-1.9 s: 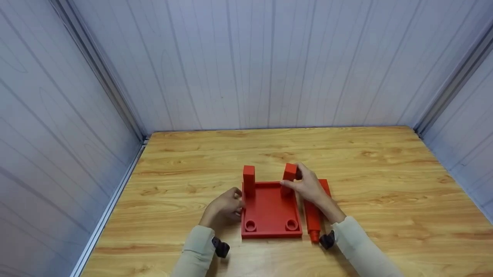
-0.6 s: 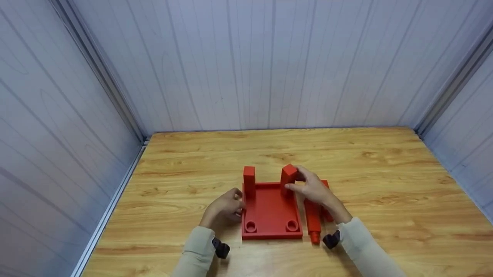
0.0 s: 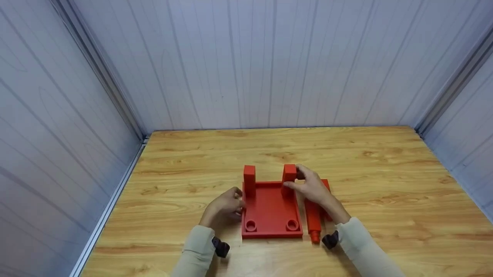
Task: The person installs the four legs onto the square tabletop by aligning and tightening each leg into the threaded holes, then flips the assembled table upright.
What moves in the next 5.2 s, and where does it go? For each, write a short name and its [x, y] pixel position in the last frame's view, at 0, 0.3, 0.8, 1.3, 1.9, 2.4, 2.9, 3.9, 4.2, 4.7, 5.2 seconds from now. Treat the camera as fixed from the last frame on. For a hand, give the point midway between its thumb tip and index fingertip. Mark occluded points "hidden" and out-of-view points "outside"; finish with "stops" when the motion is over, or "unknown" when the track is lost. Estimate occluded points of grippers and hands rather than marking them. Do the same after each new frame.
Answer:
right hand: [284, 176] [284, 178] [286, 173] [285, 174] [283, 175] [284, 177] [284, 178] [285, 178] [284, 175] [300, 173] [314, 174]

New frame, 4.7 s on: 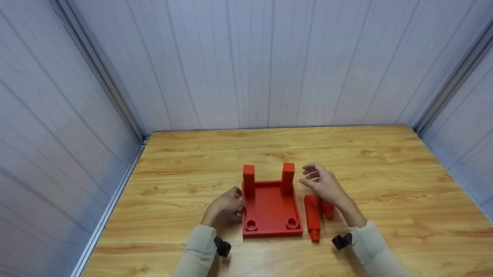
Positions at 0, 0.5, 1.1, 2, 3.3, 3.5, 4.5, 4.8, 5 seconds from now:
red square table leg: [326, 201] [326, 201] [326, 201] [325, 198] [327, 182] [326, 180] [310, 179] [302, 181] [297, 182]
right hand: [299, 172] [313, 173] [322, 177] [318, 188] [326, 168] [326, 167] [311, 167] [303, 170] [297, 172]

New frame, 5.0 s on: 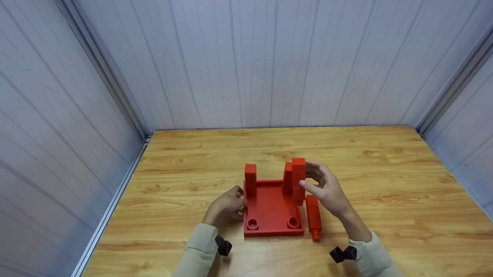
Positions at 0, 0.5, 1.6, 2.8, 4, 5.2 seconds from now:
red square table leg: [299, 182] [286, 186] [263, 201] [252, 213] stops
right hand: [299, 171] [286, 178] [263, 194] [253, 207] [248, 208] [248, 206]

